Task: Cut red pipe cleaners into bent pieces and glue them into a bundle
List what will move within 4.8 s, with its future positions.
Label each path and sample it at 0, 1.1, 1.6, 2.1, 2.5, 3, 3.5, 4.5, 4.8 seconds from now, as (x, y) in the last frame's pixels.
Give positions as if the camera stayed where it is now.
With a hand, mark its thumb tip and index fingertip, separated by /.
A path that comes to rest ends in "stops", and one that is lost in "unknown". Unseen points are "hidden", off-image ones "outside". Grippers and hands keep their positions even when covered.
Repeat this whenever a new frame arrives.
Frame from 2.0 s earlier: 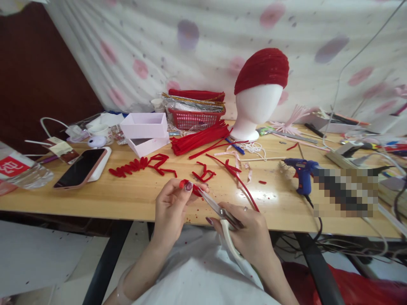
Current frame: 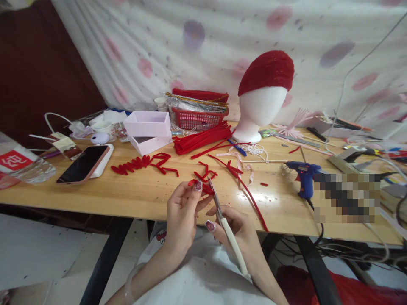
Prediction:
white-handled scissors: (222, 220) (280, 199) (273, 195) (274, 194) (278, 195) (239, 206) (250, 203) (231, 209) (230, 209)
bent red pipe cleaner piece: (201, 186) (187, 164) stops
bent red pipe cleaner piece: (170, 170) (170, 170) (170, 170) (170, 170) (172, 171) (220, 192) (222, 207) (212, 172) (216, 168)
left hand: (203, 183)/(199, 190) (169, 183)/(170, 173) unknown
right hand: (203, 226)/(207, 220) (260, 191)/(266, 186) (256, 190)/(266, 185) (258, 193)/(267, 186) (260, 193)/(270, 186) (230, 202)/(227, 197) (231, 200)/(235, 193) (219, 220)/(214, 206) (221, 224)/(214, 209)

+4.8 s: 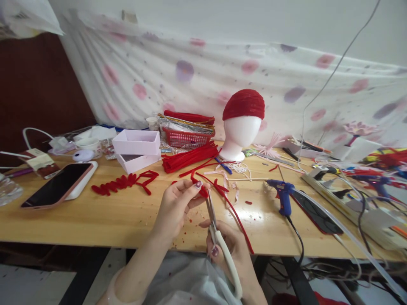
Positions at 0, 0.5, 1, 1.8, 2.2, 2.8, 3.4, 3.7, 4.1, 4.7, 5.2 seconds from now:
right hand: (205, 247)/(199, 231) (203, 244)/(202, 233) (203, 246)/(202, 235) (202, 243)/(203, 237) (205, 243)/(204, 234) (203, 242)/(205, 238) (204, 249)/(204, 240) stops

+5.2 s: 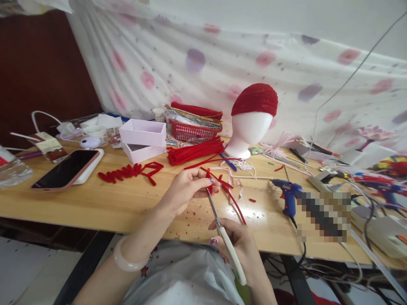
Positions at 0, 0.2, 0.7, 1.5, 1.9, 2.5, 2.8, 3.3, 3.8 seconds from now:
white-handled scissors: (220, 227) (220, 227) (221, 227) (221, 231) (222, 229) (221, 230) (232, 223) (233, 220) (232, 219)
bent red pipe cleaner piece: (209, 182) (209, 182) (210, 182) (208, 181) (208, 183) (206, 180) (207, 172) (227, 183) (227, 184)
left hand: (217, 181)/(210, 182) (216, 181)/(212, 181) (215, 180)/(211, 181) (213, 178)/(208, 179) (216, 183)/(210, 183) (210, 178)/(208, 178) (207, 169)/(203, 169) (227, 181)/(217, 184) (225, 183)/(218, 185)
right hand: (205, 240)/(209, 236) (205, 240)/(210, 238) (208, 238)/(210, 235) (206, 244)/(210, 235) (208, 244)/(211, 237) (204, 246)/(211, 237) (222, 230)/(217, 225) (227, 224)/(216, 222) (220, 221)/(215, 224)

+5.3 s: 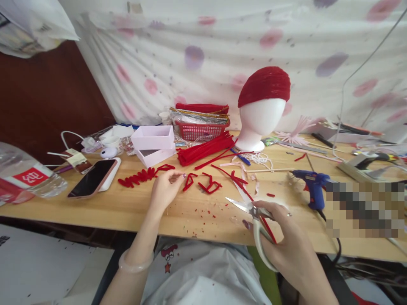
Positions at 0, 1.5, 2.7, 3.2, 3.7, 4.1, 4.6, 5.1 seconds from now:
white-handled scissors: (256, 215) (264, 215) (257, 210) (254, 210) (237, 217) stops
bent red pipe cleaner piece: hidden (163, 175) (232, 204) (226, 190) (223, 178) stops
left hand: (183, 176)/(183, 176) (164, 172)/(162, 171) (224, 195)/(233, 192) (230, 183)/(228, 193) (226, 170)/(220, 180) (225, 170)/(220, 180) (223, 170)/(219, 181) (229, 172)/(223, 183)
right hand: (249, 220)/(251, 205) (252, 214)/(250, 202) (237, 207)/(244, 200) (238, 204)/(237, 204) (223, 224)/(221, 214) (221, 225)/(222, 217) (223, 226)/(224, 221) (223, 229)/(229, 226)

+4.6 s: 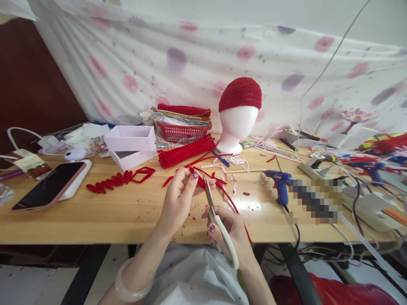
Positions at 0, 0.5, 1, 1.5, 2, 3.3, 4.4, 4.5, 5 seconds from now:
white-handled scissors: (214, 215) (215, 216) (215, 216) (215, 215) (212, 216) (213, 217) (235, 213) (235, 210) (216, 215)
bent red pipe cleaner piece: (199, 179) (201, 180) (201, 180) (201, 180) (199, 179) (200, 180) (211, 195) (209, 192) (198, 181)
left hand: (201, 172)/(197, 182) (206, 173)/(201, 184) (206, 174)/(201, 184) (204, 174)/(199, 183) (198, 175)/(199, 182) (199, 175)/(199, 183) (224, 204)/(219, 200) (216, 193)/(211, 193) (201, 179)/(197, 183)
right hand: (201, 226)/(203, 222) (201, 229)/(207, 226) (203, 225)/(203, 223) (201, 227)/(204, 223) (201, 224)/(202, 223) (200, 228)/(203, 228) (227, 202)/(221, 207) (229, 200)/(220, 207) (209, 225)/(204, 219)

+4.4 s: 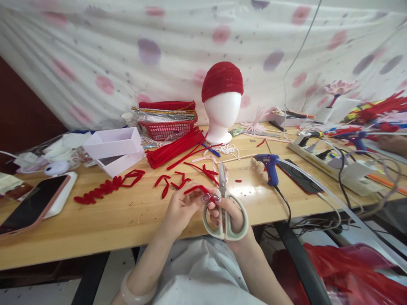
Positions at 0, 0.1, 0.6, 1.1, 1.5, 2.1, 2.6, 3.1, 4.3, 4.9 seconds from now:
white-handled scissors: (224, 202) (223, 200) (205, 207) (203, 209) (204, 208) (204, 210) (204, 208) (204, 208) (229, 198) (234, 196)
bent red pipe cleaner piece: (198, 188) (196, 186) (181, 177) (182, 179) (182, 178) (186, 182) (184, 181) (187, 182) (196, 187) (191, 192)
left hand: (211, 195)/(208, 192) (202, 186)/(199, 186) (183, 174)/(181, 179) (185, 177)/(183, 182) (184, 177)/(183, 180) (189, 182)/(187, 184) (185, 180)/(186, 183) (190, 179)/(190, 187) (193, 185)/(192, 184) (191, 194)/(186, 194)
right hand: (214, 193)/(211, 198) (216, 191)/(210, 198) (197, 218)/(196, 212) (192, 219)/(197, 218) (189, 222)/(197, 218) (195, 223)/(195, 216) (195, 225)/(196, 216) (191, 225)/(196, 217) (209, 197)/(216, 192) (231, 193)/(220, 190)

